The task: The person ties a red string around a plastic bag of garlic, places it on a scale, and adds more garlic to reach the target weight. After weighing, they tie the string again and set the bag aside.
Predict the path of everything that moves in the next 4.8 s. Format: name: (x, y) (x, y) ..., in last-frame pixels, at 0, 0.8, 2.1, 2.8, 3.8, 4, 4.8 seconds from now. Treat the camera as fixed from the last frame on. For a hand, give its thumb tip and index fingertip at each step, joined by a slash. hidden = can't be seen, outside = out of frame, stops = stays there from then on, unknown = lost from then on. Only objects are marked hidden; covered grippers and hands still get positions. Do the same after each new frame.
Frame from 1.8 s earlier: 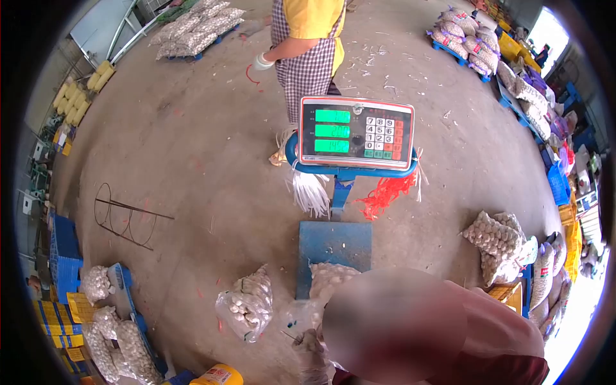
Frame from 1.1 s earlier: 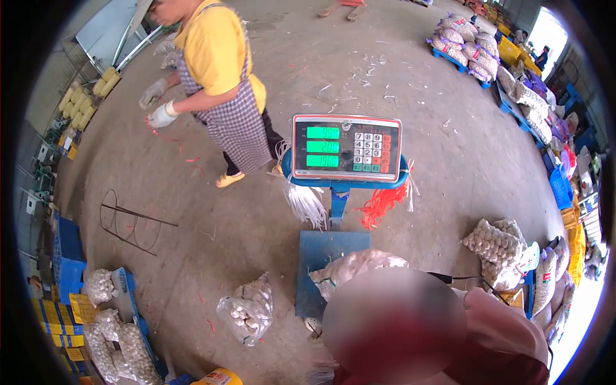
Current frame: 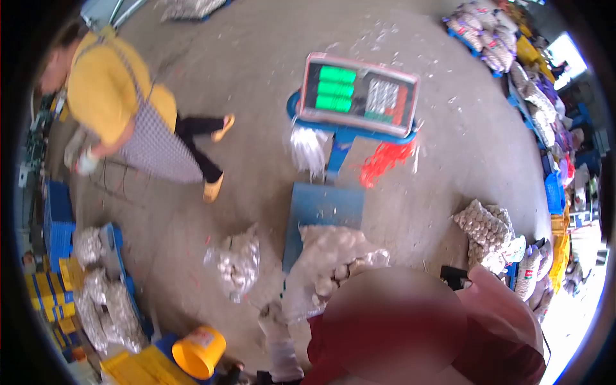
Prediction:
clear plastic bag of garlic: (327, 265) (342, 257) (336, 262) (340, 239) (333, 241) stops
thin metal needle: hidden (268, 297) (267, 304) (268, 271) hidden hidden hidden
left hand: (272, 302)/(278, 308) (296, 293)/(299, 302) (287, 302)/(285, 299) (285, 272)/(280, 269) (281, 274)/(279, 268) (276, 268)/(276, 264) (275, 277)/(271, 272)
right hand: (359, 292)/(351, 285) (386, 245)/(382, 248) (374, 267)/(373, 260) (373, 258)/(371, 253) (366, 262)/(366, 252) (369, 260)/(368, 251) (372, 264)/(372, 255)

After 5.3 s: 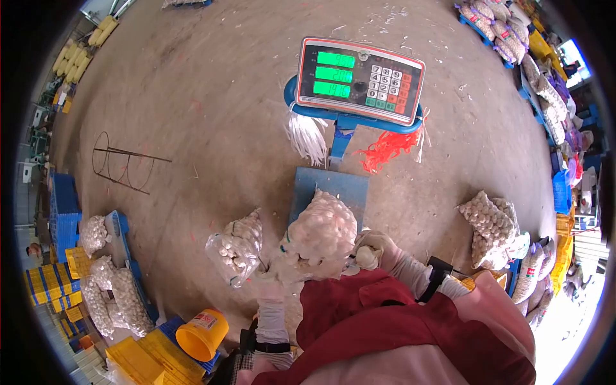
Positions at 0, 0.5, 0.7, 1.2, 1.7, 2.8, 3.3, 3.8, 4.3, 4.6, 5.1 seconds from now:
clear plastic bag of garlic: (321, 236) (314, 244) (318, 249) (321, 241) (331, 233) (338, 216) (319, 257) (325, 252) (324, 260) (325, 258) (330, 241)
garlic bulb: (367, 257) (353, 273) (369, 262) (357, 229) (362, 231) hidden (359, 264) (359, 245) (363, 255) (369, 243) (369, 252)
thin metal needle: (262, 262) (254, 277) (251, 284) (265, 271) (285, 278) hidden hidden hidden hidden hidden hidden
left hand: (276, 269)/(272, 260) (270, 261)/(271, 267) (290, 277)/(285, 289) (283, 267)/(287, 266) (302, 274)/(303, 274) (308, 237)/(309, 235) (298, 294)/(300, 296) (286, 288)/(287, 289) (299, 295)/(300, 296) (295, 296)/(297, 298) (306, 291)/(301, 275)
right hand: (358, 265)/(358, 252) (355, 251)/(355, 253) (366, 239)/(366, 243) (353, 211)/(341, 205) (358, 216)/(354, 220) (351, 197)/(347, 200) (347, 244)/(348, 250) (346, 228)/(346, 234) (349, 247)/(350, 249) (358, 228)/(356, 230) (355, 243)/(350, 228)

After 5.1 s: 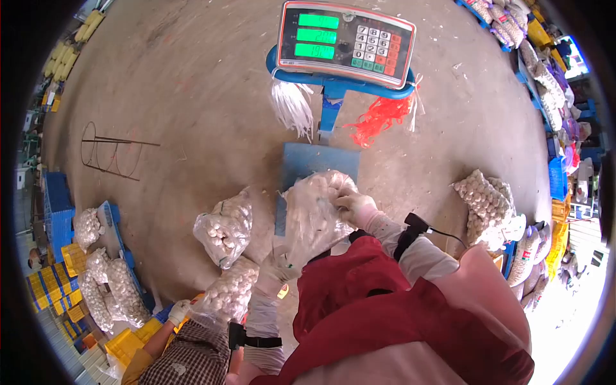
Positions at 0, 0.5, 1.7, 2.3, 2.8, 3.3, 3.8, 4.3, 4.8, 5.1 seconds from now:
clear plastic bag of garlic: (317, 214) (326, 201) (329, 202) (328, 203) (332, 205) (332, 208) (313, 212) (314, 217) (315, 217) (319, 217)
garlic bulb: (360, 226) (360, 235) (362, 225) (376, 211) (387, 198) (402, 215) hidden hidden hidden (355, 221)
thin metal needle: hidden hidden hidden (286, 230) (279, 233) (271, 236) (260, 240) (262, 245) (268, 238) hidden
left hand: (293, 269)/(288, 252) (313, 220)/(302, 209) (297, 238)/(301, 245) (298, 235)/(298, 231) (279, 231)/(278, 236) (329, 250)/(311, 233) (280, 235)/(281, 237) (278, 240)/(278, 237) (287, 235)/(287, 233) (287, 240)/(285, 235)
right hand: (345, 217)/(339, 201) (362, 210)/(353, 214) (357, 206)/(354, 210) (361, 193)/(353, 190) (387, 178)/(376, 174) (394, 212)/(385, 211) (310, 215)/(312, 208) (316, 206)/(320, 197) (330, 211)/(327, 201) (343, 228)/(333, 218)

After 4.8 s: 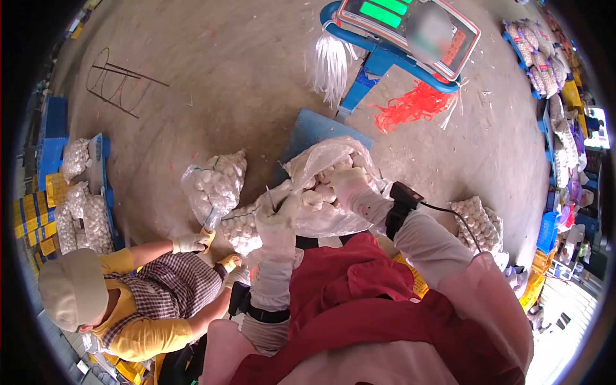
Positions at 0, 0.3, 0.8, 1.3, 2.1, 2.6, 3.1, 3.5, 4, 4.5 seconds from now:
clear plastic bag of garlic: (325, 188) (330, 189) (316, 201) (303, 172) (348, 203) (347, 187) (345, 183) (373, 214) (497, 249) (516, 256)
garlic bulb: hidden (376, 201) (217, 168) (186, 196) hidden hidden hidden hidden hidden hidden
thin metal needle: (269, 196) hidden hidden hidden hidden hidden hidden hidden hidden (539, 222)
left hand: (292, 199)/(292, 196) (290, 205)/(289, 199) (330, 247)/(330, 246) (318, 256)/(315, 248) (287, 209)/(286, 207) (280, 230)/(257, 212) (298, 199)/(292, 184) (313, 208)/(301, 200) (514, 220)/(499, 212) (536, 232)/(530, 227)
right hand: (338, 188)/(338, 176) (362, 205)/(351, 191) (200, 159)/(199, 165) (186, 192)/(180, 187) (378, 195)/(369, 177) (383, 202)/(405, 165) (373, 177)/(380, 153) (412, 211)/(407, 201) (490, 266)/(493, 265) (493, 277)/(494, 276)

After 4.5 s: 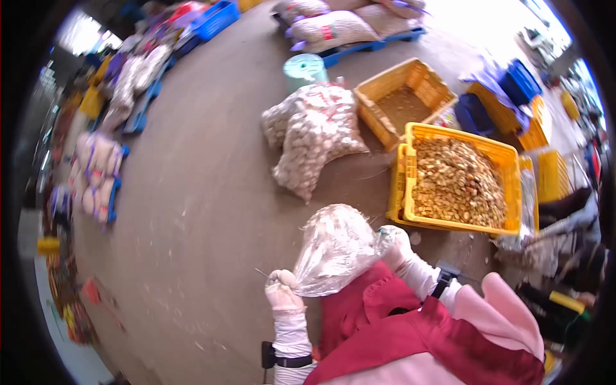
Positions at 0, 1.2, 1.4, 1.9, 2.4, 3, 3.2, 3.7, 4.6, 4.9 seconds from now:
clear plastic bag of garlic: (335, 250) (413, 209) (418, 214) (416, 225) (407, 216) (399, 213) (394, 213) (397, 211) (403, 221) (400, 227)
thin metal needle: (263, 273) (389, 163) (396, 214) hidden hidden hidden hidden hidden hidden (389, 258)
left hand: (284, 279)/(286, 282) (391, 179)/(392, 179) (392, 216)/(385, 222) (384, 230)/(408, 217) (393, 223)/(389, 224) (379, 224)/(373, 219) (384, 217)/(377, 212) (381, 232)/(387, 232) (398, 247)/(395, 251) (392, 247)/(388, 244)
right hand: (380, 232)/(380, 237) (412, 255)/(419, 251) (396, 218)/(396, 214) (402, 243)/(412, 240) (389, 233)/(395, 223) (387, 235)/(395, 228) (382, 240)/(385, 235) (390, 242)/(395, 238) (396, 247)/(393, 249) (385, 263)/(387, 260)

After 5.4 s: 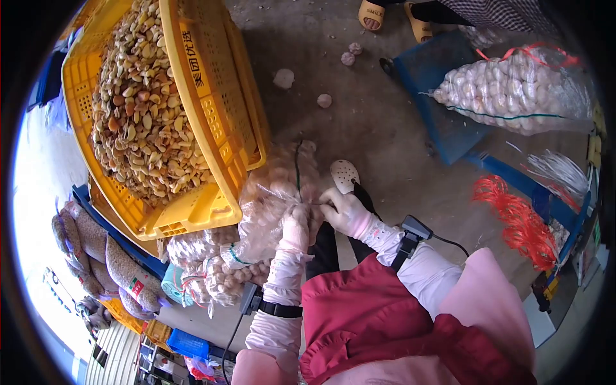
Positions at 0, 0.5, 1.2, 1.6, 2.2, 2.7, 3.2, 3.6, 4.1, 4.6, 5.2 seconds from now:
clear plastic bag of garlic: (277, 202) (303, 194) (300, 202) (317, 197) (322, 188) (332, 198) (312, 211) (302, 207) (271, 223) (269, 207) (280, 204)
red string: hidden hidden (472, 227) (321, 201) (329, 222) (337, 208) (335, 212) (326, 212) stops
garlic bulb: hidden (403, 234) (403, 234) (403, 234) (393, 231) (455, 199) hidden hidden (350, 173) (338, 137) (335, 143)
thin metal needle: (294, 199) hidden hidden hidden hidden hidden hidden hidden hidden (278, 193) (283, 195)
left hand: (310, 203)/(315, 213) (316, 195)/(317, 192) (313, 192)/(316, 198) (306, 188)/(314, 190) (307, 197)/(323, 211) (319, 193)/(323, 207) (320, 196)/(321, 206) (315, 193)/(318, 196) (316, 199)/(320, 208) (318, 204)/(322, 203) (313, 197)/(320, 203)
right hand: (323, 206)/(323, 200) (374, 218)/(372, 201) (443, 211)/(443, 210) (328, 237)/(331, 235) (398, 226)/(398, 227) (453, 195)/(452, 193) unknown

